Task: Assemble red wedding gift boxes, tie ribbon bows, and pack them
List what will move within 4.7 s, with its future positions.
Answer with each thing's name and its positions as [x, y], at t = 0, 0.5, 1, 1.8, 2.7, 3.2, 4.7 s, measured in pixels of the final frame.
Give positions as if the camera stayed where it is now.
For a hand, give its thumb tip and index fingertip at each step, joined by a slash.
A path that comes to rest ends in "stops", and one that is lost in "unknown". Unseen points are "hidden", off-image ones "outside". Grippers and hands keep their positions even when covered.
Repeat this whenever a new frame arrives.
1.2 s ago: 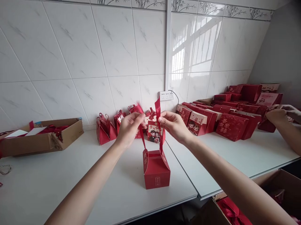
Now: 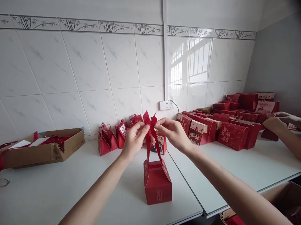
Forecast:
red gift box with ribbon: [158, 183] [157, 183] [157, 183] [161, 181] [159, 181] [160, 181] [162, 191]
left hand: [151, 125]/[149, 129] [159, 135]/[155, 139] [152, 137]/[150, 141] [121, 170]/[118, 174] [147, 170]/[139, 178] [146, 176]/[136, 183] [154, 166]/[151, 174]
right hand: [154, 125]/[155, 128] [154, 151]/[159, 142] [155, 145]/[150, 142] [208, 165]/[207, 156] [168, 168]/[177, 175] [172, 176]/[183, 181] [157, 171]/[157, 171]

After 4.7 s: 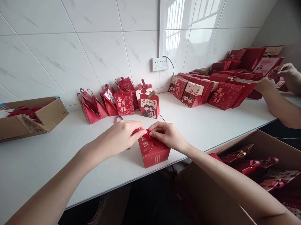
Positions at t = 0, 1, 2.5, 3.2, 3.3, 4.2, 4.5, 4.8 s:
red gift box with ribbon: [154, 149] [154, 150] [153, 153] [154, 155] stops
left hand: [145, 129]/[142, 136] [148, 137]/[149, 138] [141, 139]/[135, 154] [141, 150]/[138, 160] [141, 151]/[138, 160] [141, 152]/[142, 154] [139, 151]/[133, 153] [140, 152]/[149, 147]
right hand: [149, 133]/[148, 133] [152, 133]/[156, 133] [167, 142]/[161, 144] [168, 152]/[169, 152] [163, 147]/[174, 161] [155, 136]/[158, 137] [139, 149]/[144, 147] [141, 143]/[146, 143]

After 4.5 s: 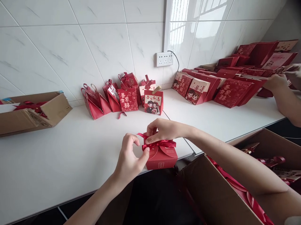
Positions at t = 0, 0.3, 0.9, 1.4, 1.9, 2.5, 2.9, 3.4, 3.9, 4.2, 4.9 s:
left hand: [144, 147]/[139, 149] [145, 148]/[155, 142] [146, 147]/[157, 139] [156, 143]/[159, 143] [156, 144]/[158, 142] [158, 142]/[163, 135] [148, 144]/[146, 136] [151, 148]/[145, 158] [148, 148]/[142, 155] [148, 149]/[142, 153] [149, 152]/[163, 144]
right hand: [144, 144]/[148, 142] [146, 139]/[151, 139] [148, 123]/[155, 125] [169, 137]/[177, 143] [174, 137]/[175, 139] [161, 145]/[177, 155] [164, 150]/[176, 150] [167, 145]/[174, 147] [172, 142]/[176, 147] [171, 141]/[172, 137] [155, 134]/[156, 137]

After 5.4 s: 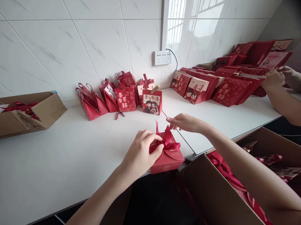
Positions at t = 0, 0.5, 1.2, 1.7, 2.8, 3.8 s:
red gift box with ribbon: [165, 154] [164, 154] [164, 153] [164, 154] [163, 155] [155, 147]
left hand: [159, 144]/[162, 143] [158, 143]/[157, 131] [162, 143]/[160, 132] [144, 148]/[136, 163] [147, 148]/[141, 159] [139, 145]/[136, 135]
right hand: [163, 119]/[170, 131] [157, 131]/[160, 133] [174, 135]/[186, 150] [173, 140]/[185, 153] [175, 141]/[187, 152] [175, 148]/[172, 126]

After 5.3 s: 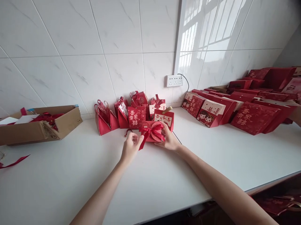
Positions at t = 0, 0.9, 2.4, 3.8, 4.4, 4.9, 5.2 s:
red gift box with ribbon: [152, 132] [151, 132] [152, 140] [150, 139] [148, 136] [146, 139] [146, 138]
left hand: [143, 135]/[138, 139] [145, 137]/[139, 136] [144, 142]/[138, 148] [139, 138]/[133, 145] [156, 150]/[153, 156] [157, 156]/[153, 163] [157, 159]/[154, 166]
right hand: [154, 142]/[158, 120] [153, 146]/[157, 122] [163, 129]/[159, 135] [154, 157]/[155, 123] [150, 151]/[159, 121] [149, 155]/[162, 123] [149, 156]/[164, 124]

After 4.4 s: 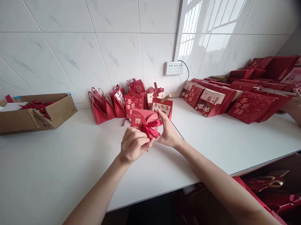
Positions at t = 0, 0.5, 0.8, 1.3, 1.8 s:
red gift box with ribbon: [145, 124] [144, 127] [143, 126] [144, 126] [158, 122]
left hand: [153, 137]/[150, 143] [154, 143]/[150, 149] [154, 145]/[151, 152] [147, 143]/[142, 151] [125, 121]/[124, 128]
right hand: [147, 139]/[157, 109] [146, 143]/[160, 110] [146, 144]/[162, 111] [146, 143]/[160, 112] [162, 136]/[172, 106]

